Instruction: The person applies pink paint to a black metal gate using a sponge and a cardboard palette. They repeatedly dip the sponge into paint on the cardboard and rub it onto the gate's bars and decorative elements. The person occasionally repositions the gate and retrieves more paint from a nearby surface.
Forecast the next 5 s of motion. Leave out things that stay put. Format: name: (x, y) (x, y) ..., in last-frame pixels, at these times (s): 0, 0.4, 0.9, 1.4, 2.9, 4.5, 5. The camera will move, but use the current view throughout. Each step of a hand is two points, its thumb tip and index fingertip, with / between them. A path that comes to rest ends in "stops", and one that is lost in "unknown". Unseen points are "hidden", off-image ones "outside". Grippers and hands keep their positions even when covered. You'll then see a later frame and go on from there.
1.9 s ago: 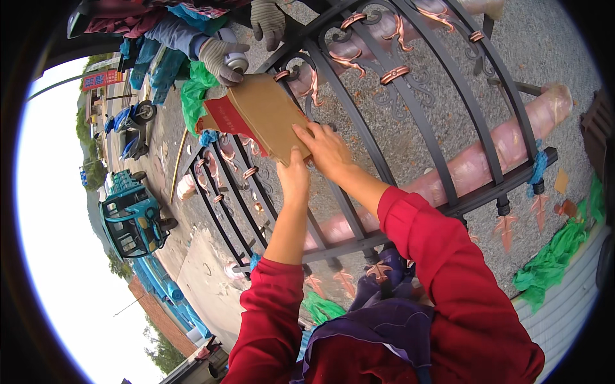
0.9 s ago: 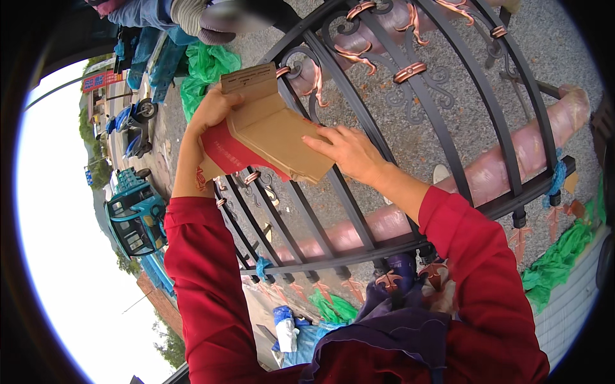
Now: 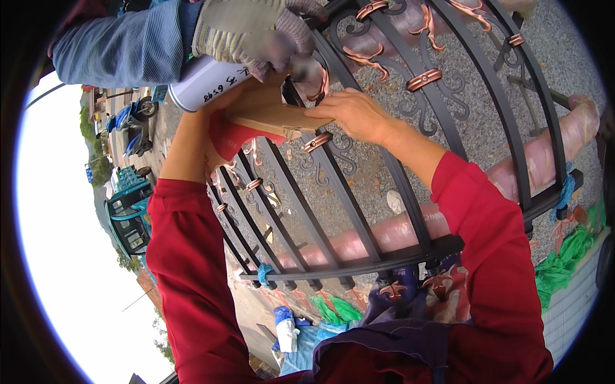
folded brown and red cardboard: (261, 115) (257, 122) (263, 149) (264, 145) (263, 149) (337, 311) (394, 338)
left hand: (244, 79)/(251, 66) (238, 110)/(240, 94) (227, 114)/(230, 94) (230, 111)/(230, 93) (234, 108)/(232, 99) (335, 346)/(333, 340) (397, 360)/(397, 356)
right hand: (333, 116)/(315, 113) (339, 82)/(329, 76) (342, 156)/(333, 152) (341, 157)/(330, 150) (342, 166)/(331, 154) (424, 300)/(420, 294) (411, 338)/(404, 334)

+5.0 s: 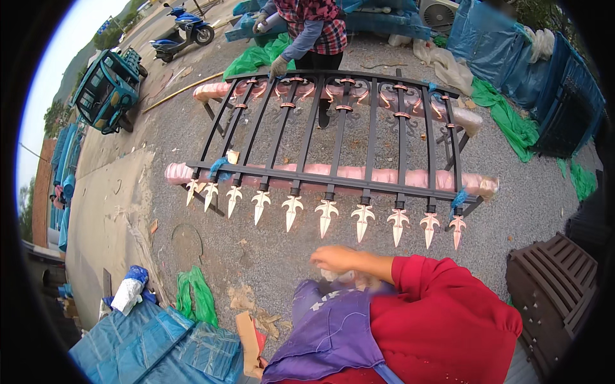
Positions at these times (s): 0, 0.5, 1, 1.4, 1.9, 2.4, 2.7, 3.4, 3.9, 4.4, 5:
folded brown and red cardboard: (251, 342) (268, 321) (294, 343) (308, 369) (341, 380) outside outside (328, 371) stops
left hand: (255, 353)/(254, 350) (272, 353)/(271, 347) (303, 379)/(303, 373) outside outside outside outside outside (313, 353)/(307, 349) (332, 311)/(328, 308) (362, 323)/(358, 321)
right hand: (323, 267)/(317, 262) (399, 264)/(396, 261) (371, 259)/(363, 255) (249, 288)/(224, 267) (316, 328)/(310, 325) (316, 314)/(312, 309) (351, 343)/(349, 338) (420, 335)/(419, 330) (473, 331)/(472, 331) (484, 283)/(482, 280) (457, 251)/(453, 251)

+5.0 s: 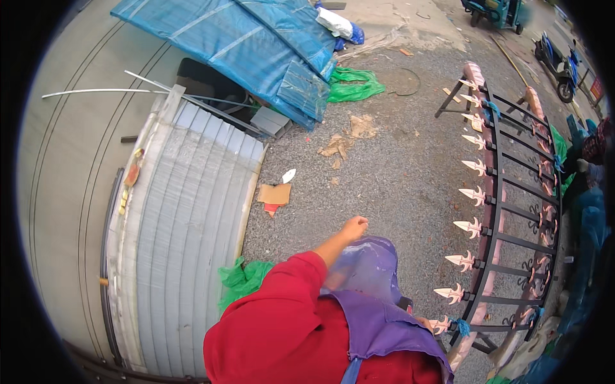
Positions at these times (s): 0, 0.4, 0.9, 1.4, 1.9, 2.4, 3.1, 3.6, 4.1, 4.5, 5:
cardboard palette with pink paint: (133, 174) (133, 174) (133, 174) (133, 174) (133, 174) (126, 182) (187, 127) (331, 242) (452, 278) (502, 302) (490, 358)
yellow sponge with pink tip: (138, 154) (138, 154) (138, 154) (138, 154) (138, 154) (134, 160) (194, 164) (291, 278) (400, 308) (456, 334) (450, 382)
left hand: (360, 226)/(359, 223) (265, 285)/(265, 286) (199, 228)/(204, 228) (154, 200)/(159, 201) (140, 187)/(145, 187) (136, 185)/(141, 184) (193, 144)/(201, 145) (319, 248)/(317, 259) (430, 282)/(425, 290) (479, 306)/(474, 314) (470, 358)/(466, 365)
right hand: (416, 324)/(415, 321) (434, 273)/(432, 271) (312, 244)/(315, 242) (249, 173)/(251, 172) (153, 152)/(154, 149) (137, 160)/(136, 156) (195, 172)/(199, 164) (278, 279)/(293, 280) (380, 371)/(385, 369) outside outside

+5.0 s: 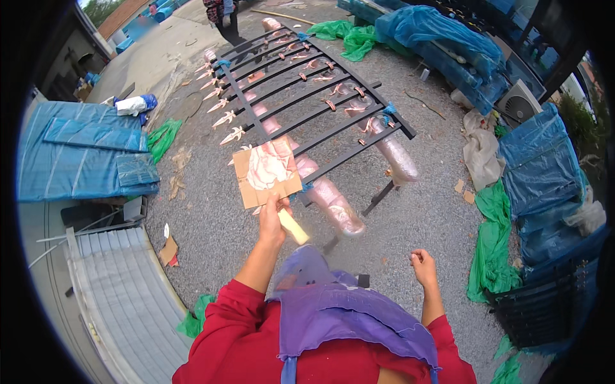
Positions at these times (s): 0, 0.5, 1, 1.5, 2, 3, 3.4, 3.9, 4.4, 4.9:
cardboard palette with pink paint: (267, 172) (257, 183) (278, 267) (296, 300) (334, 280) (366, 366) (341, 337) (351, 298) (333, 217) (363, 176)
yellow sponge with pink tip: (293, 228) (299, 231) (336, 278) (355, 293) (388, 269) (401, 330) (385, 309) (396, 288) (372, 246) (395, 212)
left hand: (272, 194)/(283, 202) (278, 203)/(288, 208) (300, 273)/(307, 269) (319, 292)/(327, 286) (351, 277)/(358, 270) (378, 355)/(381, 348) (355, 331)/(362, 323) (362, 302)/(370, 296) (335, 239)/(345, 239) (362, 203)/(371, 204)
right hand: (411, 256)/(410, 253) (391, 225)/(389, 225) (370, 160)/(368, 166) (348, 143)/(351, 153) (345, 148)/(341, 155) (344, 151)/(341, 159) (363, 157)/(362, 161) (385, 163)/(383, 166) (427, 213)/(422, 214) (433, 158)/(426, 149)

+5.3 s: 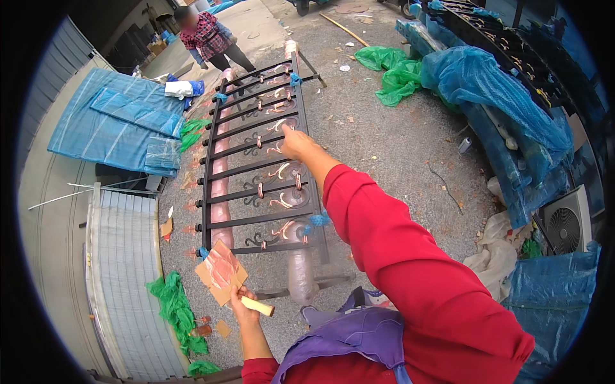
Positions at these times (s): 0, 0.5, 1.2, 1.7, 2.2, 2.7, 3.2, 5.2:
cardboard palette with pink paint: (221, 273) (255, 226) (259, 152) (265, 189) (244, 176) (239, 150) (270, 167) (325, 162)
yellow sponge with pink tip: (258, 306) (298, 256) (303, 169) (318, 182) (294, 164) (283, 127) (307, 128) (351, 116)
black metal gate: (252, 154) (252, 154) (252, 154) (252, 154) (252, 154) (252, 154) (264, 158) (167, 141)
left hand: (234, 285)/(242, 289) (271, 238)/(280, 241) (275, 160)/(284, 160) (281, 191)/(293, 188) (264, 170)/(270, 171) (256, 143)/(267, 137) (287, 152)/(296, 142) (341, 143)/(341, 139)
right hand: (288, 147)/(289, 131) (335, 136)/(331, 124) (316, 90)/(310, 83) (286, 79)/(288, 78) (291, 79)/(292, 78) (270, 104)/(270, 107) (241, 147)/(239, 143) (161, 96)/(162, 96)

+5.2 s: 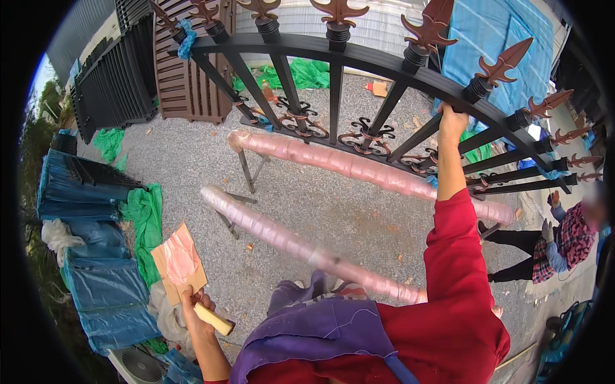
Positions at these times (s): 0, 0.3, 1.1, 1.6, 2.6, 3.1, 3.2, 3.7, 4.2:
cardboard palette with pink paint: (179, 263) (169, 265) (123, 241) (189, 266) (277, 283) (330, 320) (336, 323) (379, 335) (411, 361)
yellow sponge with pink tip: (214, 319) (206, 318) (145, 300) (189, 334) (256, 341) (298, 366) (305, 370) outside outside
black metal gate: (370, 101) (368, 129) (335, 221) (360, 235) stops
left hand: (186, 286)/(195, 290) (176, 287)/(184, 291) (127, 262)/(134, 273) (180, 291)/(188, 305) (263, 306)/(270, 319) (316, 339)/(317, 347) (323, 343)/(324, 350) (368, 353)/(371, 354) (394, 379)/(395, 380)
right hand: (445, 93)/(446, 96) (418, 128)/(424, 122) (360, 256)/(382, 252) (329, 296)/(338, 287) (334, 349)/(335, 344) (308, 379)/(316, 371) (302, 382)/(315, 373) outside/(393, 383) outside/(438, 383)

